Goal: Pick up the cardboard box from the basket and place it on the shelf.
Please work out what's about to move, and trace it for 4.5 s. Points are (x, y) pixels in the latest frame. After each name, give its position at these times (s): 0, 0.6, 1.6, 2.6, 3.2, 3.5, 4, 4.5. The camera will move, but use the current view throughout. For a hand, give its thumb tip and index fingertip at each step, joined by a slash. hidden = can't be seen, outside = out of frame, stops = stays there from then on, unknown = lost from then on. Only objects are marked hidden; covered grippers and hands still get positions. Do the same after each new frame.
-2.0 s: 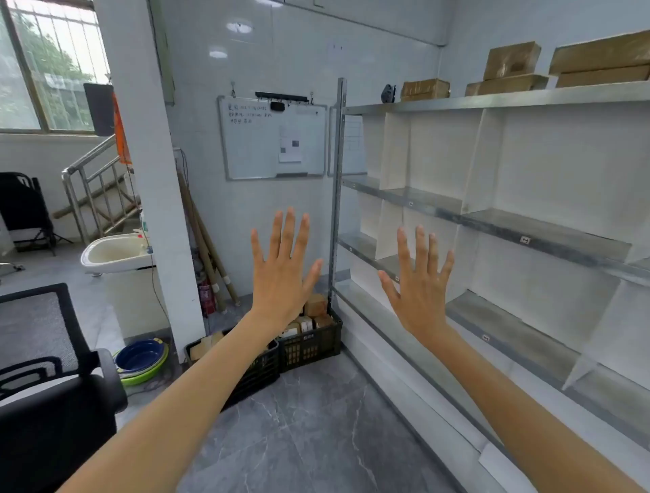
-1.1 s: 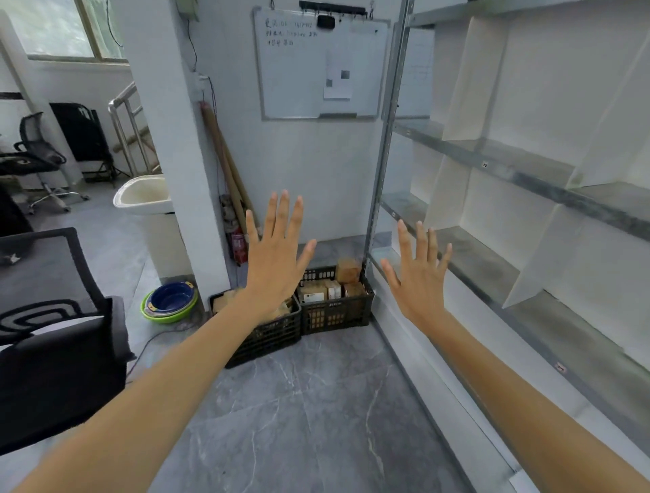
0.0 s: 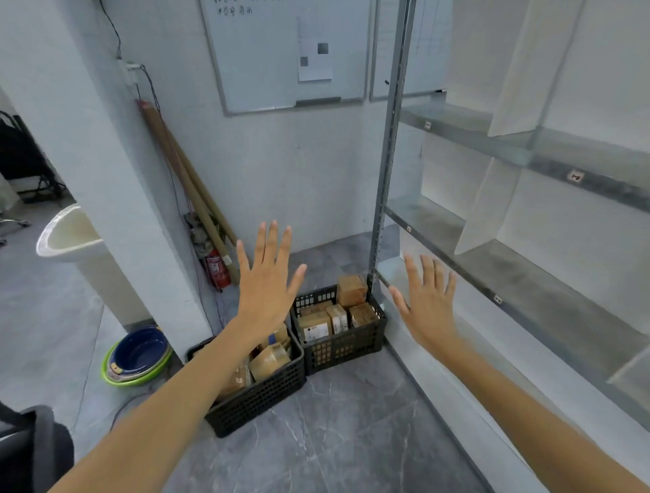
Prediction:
large cardboard box with red and blue print: (351, 291) (351, 291) (351, 291) (352, 288) (346, 248) (336, 188) (334, 117) (371, 112)
left hand: (303, 263)/(286, 229) (332, 204)/(320, 186) (334, 200)/(328, 188) (340, 283)/(339, 285) (336, 237)/(339, 237) (329, 177)/(322, 171) (325, 79)/(327, 75) (363, 64)/(371, 63)
right hand: (393, 285)/(409, 258) (383, 224)/(392, 206) (367, 220)/(372, 213) (366, 281)/(365, 283) (359, 243)/(357, 242) (353, 175)/(351, 175) (354, 104)/(357, 102) (391, 107)/(395, 99)

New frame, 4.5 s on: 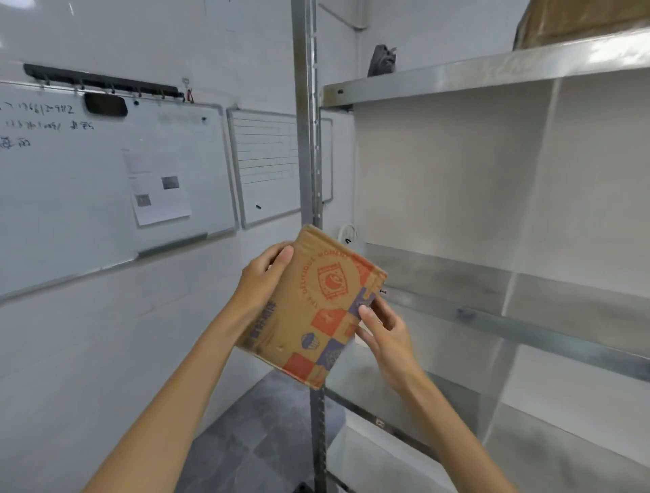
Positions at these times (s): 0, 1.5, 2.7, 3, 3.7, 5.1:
large cardboard box with red and blue print: (312, 307) outside outside outside outside outside
left hand: (291, 244)/(299, 237) outside outside outside outside outside
right hand: (360, 306)/(358, 287) outside outside outside outside outside

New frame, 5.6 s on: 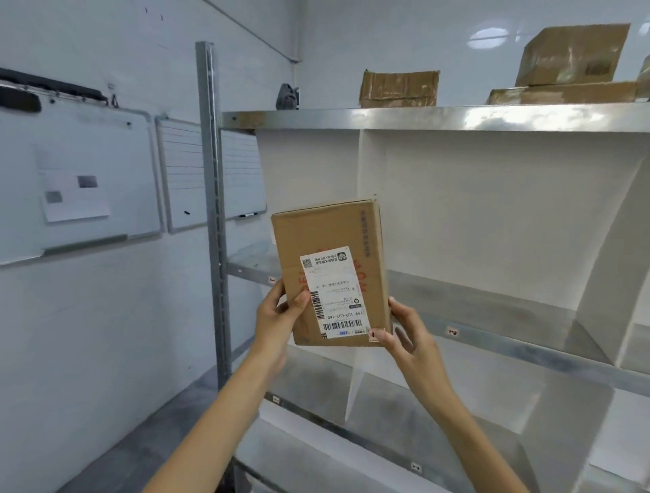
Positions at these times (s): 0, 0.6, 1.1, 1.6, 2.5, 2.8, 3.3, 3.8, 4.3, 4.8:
large cardboard box with red and blue print: (331, 273) (304, 231) (317, 257) (317, 252) (305, 243) stops
left hand: (310, 293)/(305, 275) (241, 234)/(242, 219) (255, 240)/(255, 230) (261, 238)/(263, 228) (235, 245)/(242, 241) (195, 306)/(209, 308) (116, 431)/(135, 430) (91, 480)/(107, 482) outside outside
right hand: (372, 334)/(381, 301) (281, 265)/(294, 226) (281, 252)/(290, 241) (291, 248)/(298, 238) (282, 252)/(287, 241) (267, 307)/(262, 302) (203, 402)/(198, 407) (178, 447)/(176, 454) outside outside

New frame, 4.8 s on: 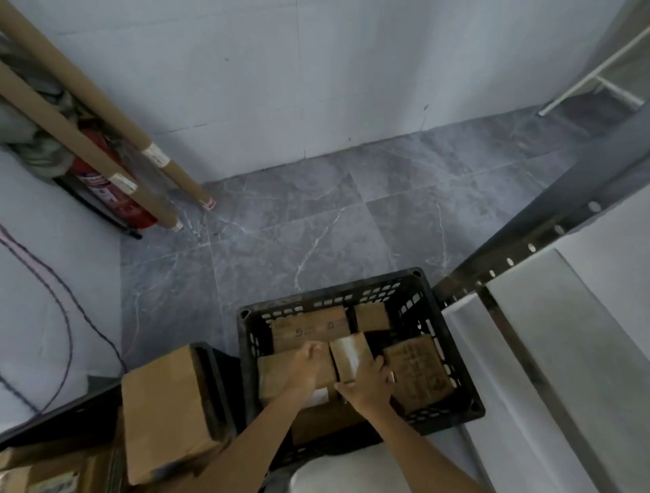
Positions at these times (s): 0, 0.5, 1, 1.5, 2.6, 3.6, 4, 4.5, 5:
small taped cardboard box with shipping label: (351, 358) (376, 302) hidden hidden hidden hidden hidden hidden hidden
left hand: (316, 344)/(324, 346) (292, 324)/(290, 314) unknown
right hand: (335, 381)/(367, 349) (395, 306)/(421, 284) unknown

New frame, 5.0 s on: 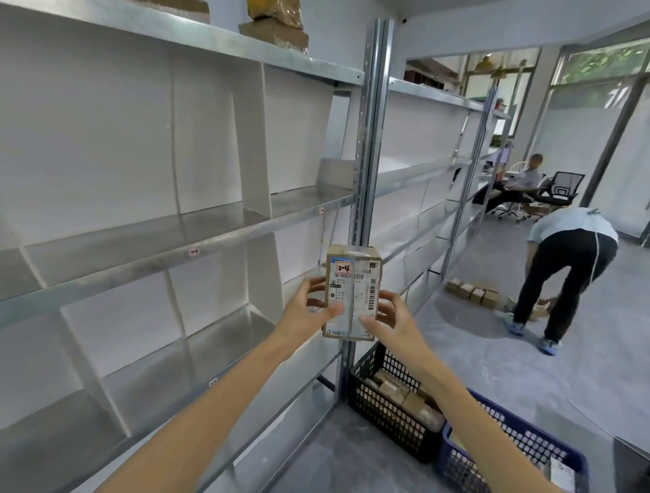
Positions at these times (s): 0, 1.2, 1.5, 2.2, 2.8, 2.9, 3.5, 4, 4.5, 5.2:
small taped cardboard box with shipping label: (352, 293) (318, 261) (307, 266) (291, 288) (279, 283) (279, 283) (277, 284) (277, 284) (277, 284) hidden
left hand: (345, 300)/(332, 277) (311, 250)/(314, 258) (300, 259)/(302, 264) (288, 283)/(289, 283) (274, 279)/(276, 279) (273, 278)/(276, 278) (292, 270)/(280, 275) (300, 264)/(304, 262) (239, 376)/(246, 365) unknown
right hand: (357, 316)/(370, 293) (331, 266)/(326, 260) (320, 256)/(314, 262) (297, 278)/(295, 282) (285, 272)/(282, 277) (284, 271)/(282, 277) (300, 260)/(295, 261) (308, 254)/(301, 258) (261, 338)/(258, 346) outside

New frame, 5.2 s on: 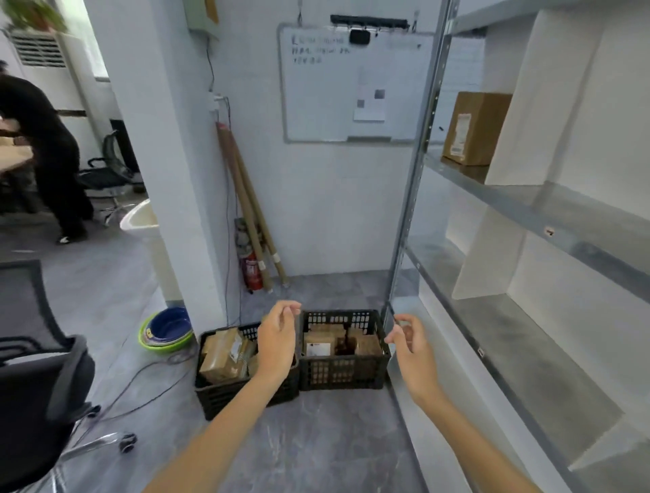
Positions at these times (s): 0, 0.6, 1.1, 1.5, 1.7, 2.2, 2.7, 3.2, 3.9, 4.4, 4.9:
plain cardboard box with white label: (319, 344) (319, 344) (319, 344) (319, 344) (319, 344) (319, 344) (319, 341) (321, 325) (325, 337) (332, 252) (341, 116)
left hand: (287, 305)/(303, 308) (299, 273)/(308, 272) (298, 244)/(304, 244) (301, 243)/(306, 246) (307, 245)/(310, 248) (304, 276)/(307, 278) (312, 332)/(311, 331) (320, 321)/(318, 322) (315, 332)/(309, 329) (319, 246)/(321, 243) (319, 112)/(319, 108)
right hand: (395, 326)/(391, 318) (391, 283)/(388, 277) (359, 256)/(355, 254) (353, 257)/(348, 258) (351, 262)/(346, 262) (341, 300)/(342, 306) (331, 333)/(332, 339) (332, 318)/(332, 322) (334, 334)/(338, 338) (350, 249)/(347, 253) (360, 119)/(359, 114)

